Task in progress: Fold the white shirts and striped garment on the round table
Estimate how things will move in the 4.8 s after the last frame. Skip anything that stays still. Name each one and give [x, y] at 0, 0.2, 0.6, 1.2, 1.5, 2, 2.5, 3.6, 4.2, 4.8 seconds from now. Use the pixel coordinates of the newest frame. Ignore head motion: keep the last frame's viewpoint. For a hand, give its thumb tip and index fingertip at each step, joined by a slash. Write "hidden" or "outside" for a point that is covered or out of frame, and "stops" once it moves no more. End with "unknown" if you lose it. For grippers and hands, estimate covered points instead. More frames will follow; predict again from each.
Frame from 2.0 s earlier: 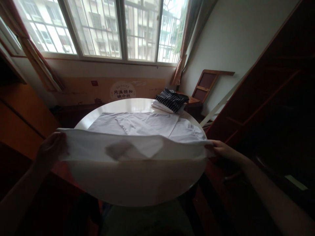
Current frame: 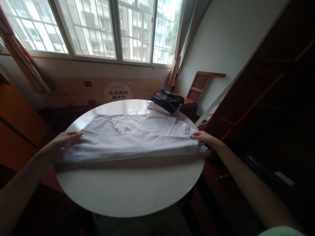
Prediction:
right hand: [189, 137]/[191, 139] [191, 132]/[193, 135] [186, 131]/[189, 133] [186, 131]/[189, 134] [186, 131]/[189, 133] [187, 137]/[190, 136] [184, 128]/[182, 125] [175, 140]/[173, 132] [185, 140]/[184, 132] [185, 138]/[184, 134]

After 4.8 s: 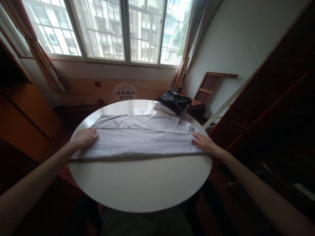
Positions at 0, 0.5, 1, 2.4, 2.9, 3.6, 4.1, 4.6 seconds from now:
white collared shirt: [143, 138] [145, 137] [144, 136] [144, 144] stops
left hand: [98, 133]/[96, 131] [134, 125]/[134, 122] [134, 120]/[136, 110] [90, 149]/[98, 140] [81, 147]/[85, 141] [78, 153]/[80, 153] [74, 140]/[78, 138] [101, 130]/[99, 131]
right hand: [192, 140]/[190, 135] [164, 121]/[164, 117] [159, 116]/[160, 115] [193, 151]/[190, 150] [203, 150]/[196, 144] [205, 146]/[196, 141] [199, 133]/[199, 136] [192, 130]/[193, 132]

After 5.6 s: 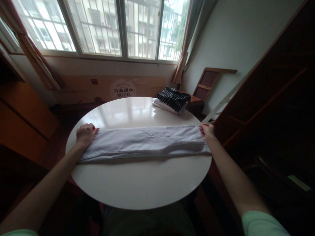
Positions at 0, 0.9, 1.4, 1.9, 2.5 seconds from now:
left hand: [98, 129]/[95, 130] [97, 129]/[97, 129] [95, 130]/[93, 128] [144, 125]/[144, 118] [136, 132]/[133, 127]
right hand: [199, 124]/[198, 124] [202, 144]/[200, 140] [204, 142]/[200, 144] [161, 123]/[156, 120] [155, 136]/[157, 129]

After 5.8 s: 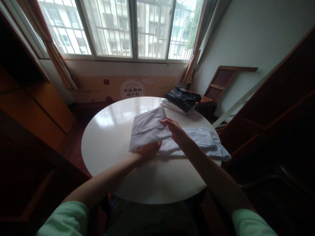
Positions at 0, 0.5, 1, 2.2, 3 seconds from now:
white collared shirt: [165, 136] [168, 141] [161, 142] [159, 140] [169, 139]
right hand: [161, 122]/[160, 121] [171, 137]/[170, 135] [160, 121]/[155, 123] [130, 144]/[127, 137] [152, 122]/[144, 123]

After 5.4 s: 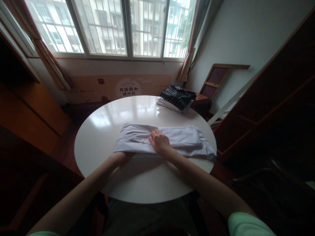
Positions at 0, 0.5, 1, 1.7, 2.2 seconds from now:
right hand: [151, 138]/[151, 136] [151, 137]/[155, 128] [156, 139]/[159, 131] [159, 135]/[161, 128] [137, 148]/[142, 134]

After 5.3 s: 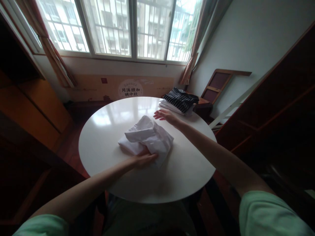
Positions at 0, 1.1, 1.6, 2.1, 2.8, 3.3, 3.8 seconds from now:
white collared shirt: [148, 138] [149, 145] [149, 146] [148, 146] [146, 144] [146, 144] [145, 142]
left hand: [157, 155]/[161, 151] [142, 143]/[143, 139] [135, 136]/[137, 138] [130, 138]/[127, 140] [134, 131]/[131, 131] [130, 133]/[129, 134] [128, 127]/[131, 132]
right hand: [155, 111]/[155, 115] [157, 137]/[155, 137] [157, 131]/[154, 138] [157, 132]/[155, 136] [158, 125]/[153, 128] [158, 124]/[153, 130] [154, 129]/[154, 132]

